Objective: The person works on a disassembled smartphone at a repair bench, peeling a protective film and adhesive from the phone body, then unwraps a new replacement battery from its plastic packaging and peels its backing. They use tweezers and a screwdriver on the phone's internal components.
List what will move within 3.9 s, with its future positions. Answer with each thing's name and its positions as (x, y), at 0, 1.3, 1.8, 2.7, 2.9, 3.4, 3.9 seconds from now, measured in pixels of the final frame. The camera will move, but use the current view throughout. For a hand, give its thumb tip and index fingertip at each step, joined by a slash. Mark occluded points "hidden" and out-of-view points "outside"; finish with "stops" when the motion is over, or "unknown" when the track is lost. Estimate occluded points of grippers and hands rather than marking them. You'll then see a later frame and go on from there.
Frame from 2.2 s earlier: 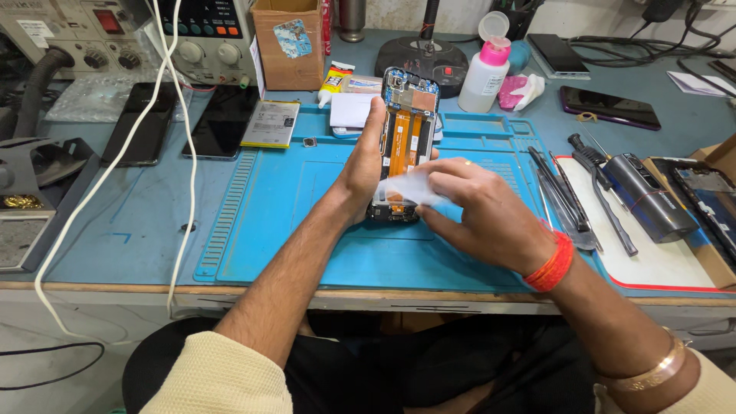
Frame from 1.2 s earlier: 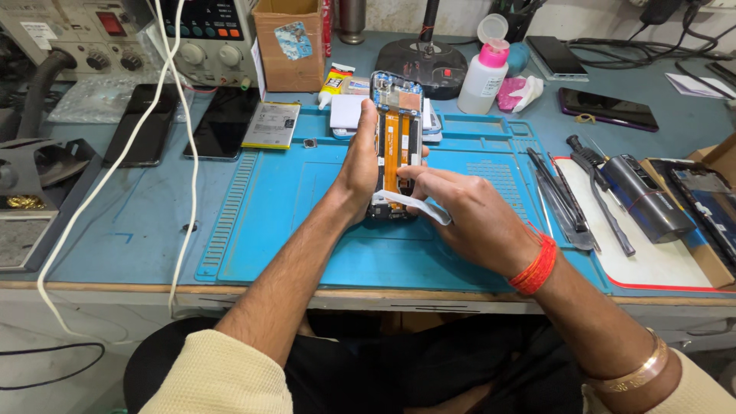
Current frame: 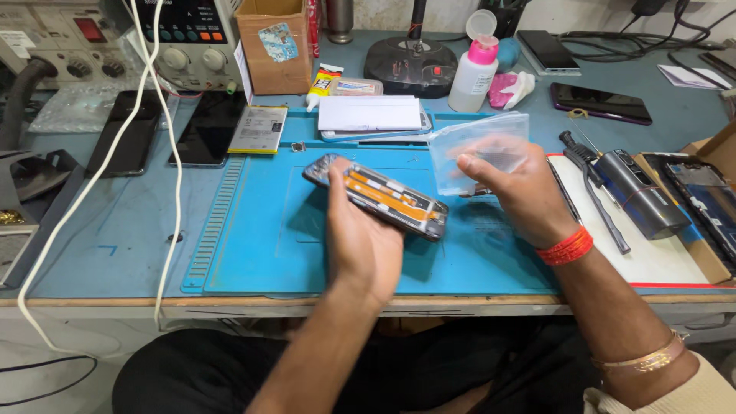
opened smartphone body with orange flex cables: (377, 197) (392, 210) stops
translucent plastic battery film: (477, 153) (425, 160) (410, 150) (440, 131) (432, 136) (431, 139) (437, 154)
left hand: (326, 177)/(357, 154) (402, 147)/(399, 141) (394, 138)/(390, 140) (394, 142)/(391, 136) (393, 143)/(389, 138) (394, 145)/(390, 146) (398, 165)/(394, 167)
right hand: (463, 162)/(458, 159) (417, 171)/(430, 166) (416, 149)/(421, 149) (427, 141)/(421, 140) (418, 150)/(415, 156) (419, 153)/(422, 157) (434, 166)/(437, 164)

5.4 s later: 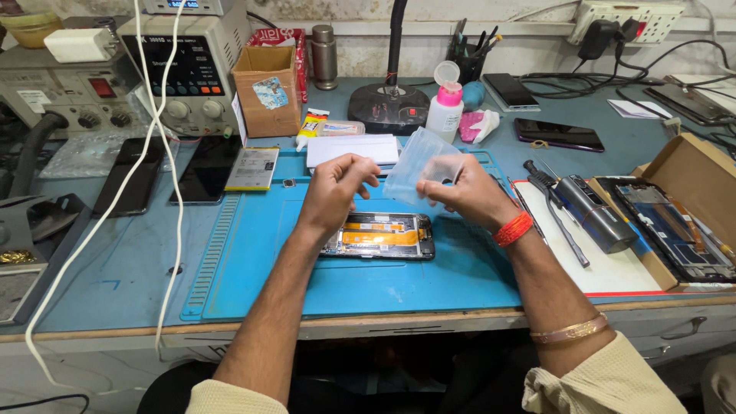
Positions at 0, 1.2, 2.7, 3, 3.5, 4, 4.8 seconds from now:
translucent plastic battery film: (423, 170) (378, 169) (373, 149) (317, 112) (209, 147) (230, 130) (382, 145)
silver phone battery with yellow edges: (252, 168) (252, 168) (252, 168) (252, 168) (266, 148) (286, 129) (453, 103)
left hand: (373, 169)/(378, 180) (362, 155)/(363, 160) (343, 142)/(351, 146) (280, 125)/(293, 113) (187, 172)/(190, 157) (213, 159)/(213, 141) (365, 129)/(363, 119)
right hand: (417, 186)/(425, 195) (407, 192)/(408, 207) (454, 137)/(436, 151) (388, 167)/(386, 170) (242, 162)/(263, 125) (262, 126)/(263, 127) (468, 105)/(466, 99)

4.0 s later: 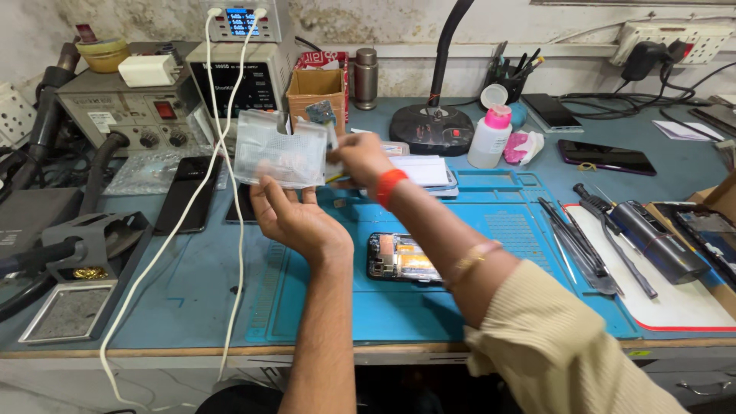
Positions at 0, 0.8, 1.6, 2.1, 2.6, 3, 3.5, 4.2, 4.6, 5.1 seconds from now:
translucent plastic battery film: (281, 151) (425, 165) (401, 166) (403, 162) (413, 157) (417, 161) (421, 160) (422, 169) hidden hidden
silver phone battery with yellow edges: (333, 149) (500, 125) (444, 162) (445, 163) (451, 161) (460, 159) (461, 157) (453, 159) stops
left hand: (265, 179)/(263, 161) (409, 150)/(407, 140) (410, 166)/(400, 143) (409, 163)/(401, 138) (421, 173)/(405, 136) (424, 184)/(407, 131) (419, 199)/(406, 129) (424, 197)/(406, 129) stops
right hand: (310, 146)/(309, 146) (515, 128)/(512, 121) (451, 168)/(451, 157) (451, 170)/(453, 158) (460, 165)/(461, 157) (467, 160)/(469, 150) (470, 158)/(470, 146) (462, 163)/(466, 153) stops

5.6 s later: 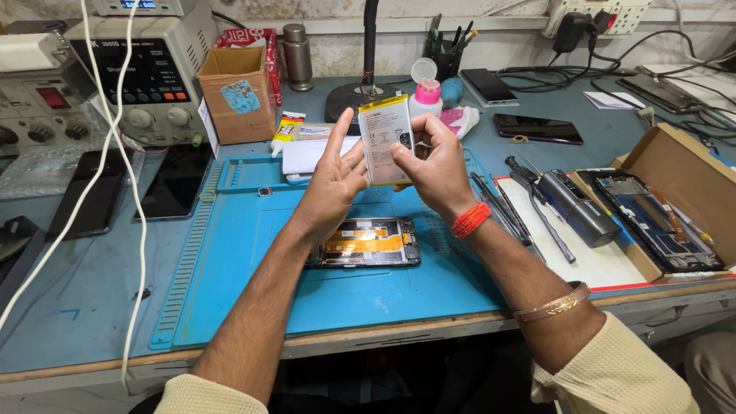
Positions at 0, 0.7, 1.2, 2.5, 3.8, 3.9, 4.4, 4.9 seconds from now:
translucent plastic battery film: hidden hidden hidden hidden (398, 125) (390, 120) (365, 133) (389, 145)
silver phone battery with yellow edges: (388, 141) (381, 146) (375, 156) (389, 140) (386, 130) (371, 133) (351, 149) (362, 159)
left hand: (367, 180)/(348, 110) (362, 155)/(345, 115) (340, 141)/(347, 114) (385, 185)/(353, 104) (384, 160)/(351, 109) (384, 158)/(352, 112) (372, 152)/(358, 118) (382, 166)/(368, 122)
right hand: (390, 143)/(398, 134) (398, 144)/(389, 131) (391, 154)/(378, 140) (407, 139)/(399, 125) (394, 141)/(397, 121) (376, 156)/(383, 127) (380, 148)/(401, 105) (404, 130)/(404, 135)

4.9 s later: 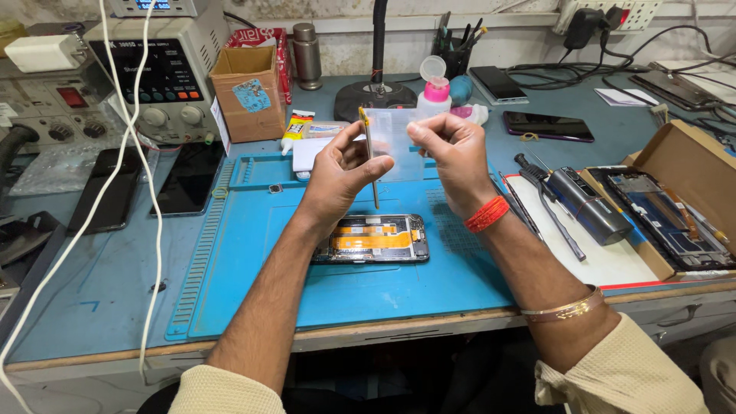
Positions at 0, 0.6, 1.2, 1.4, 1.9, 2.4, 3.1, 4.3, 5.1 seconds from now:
translucent plastic battery film: (398, 143) (383, 146) (380, 148) (378, 142) (370, 139) (376, 136) (379, 142) (395, 173) (387, 181)
silver phone battery with yellow edges: (370, 156) (364, 155) (359, 153) (365, 143) (370, 140) (376, 136) (379, 142) (395, 173) (387, 181)
left hand: (391, 163)/(376, 120) (399, 170)/(358, 130) (394, 163)/(355, 128) (390, 151)/(365, 134) (342, 131)/(340, 116) (349, 135)/(333, 105) (355, 137)/(343, 110) (384, 162)/(379, 129) (336, 125)/(362, 132)
right hand: (412, 127)/(413, 133) (385, 150)/(391, 155) (379, 161)/(382, 150) (389, 146)/(391, 134) (385, 156)/(383, 140) (435, 106)/(420, 97) (417, 121)/(415, 125) (413, 129)/(414, 134) (403, 136)/(397, 141)

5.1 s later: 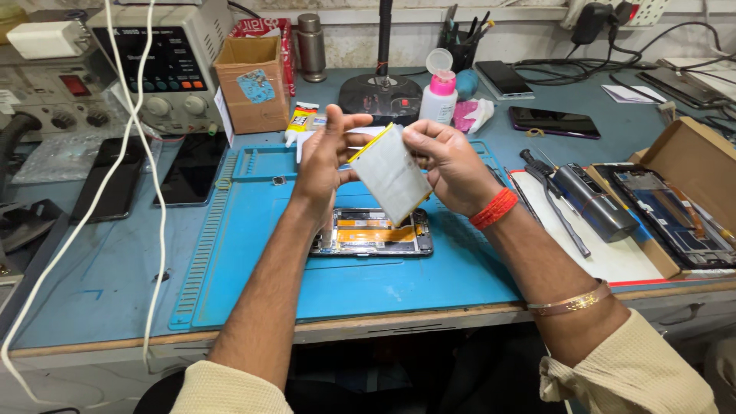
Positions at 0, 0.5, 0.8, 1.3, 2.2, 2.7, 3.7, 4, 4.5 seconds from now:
translucent plastic battery film: (391, 175) (379, 169) (373, 179) (384, 112) (381, 141) stops
silver phone battery with yellow edges: (391, 175) (379, 169) (373, 179) (384, 139) (386, 158) stops
left hand: (341, 118)/(367, 126) (360, 127)/(372, 136) (370, 139)/(378, 133) (343, 118)/(380, 133) (381, 162)/(385, 148) (376, 157)/(384, 149) (377, 148)/(386, 147) stops
right hand: (407, 130)/(401, 135) (417, 128)/(411, 135) (394, 162)/(385, 121) (412, 134)/(409, 123) (412, 140)/(402, 145) (398, 155)/(396, 144) stops

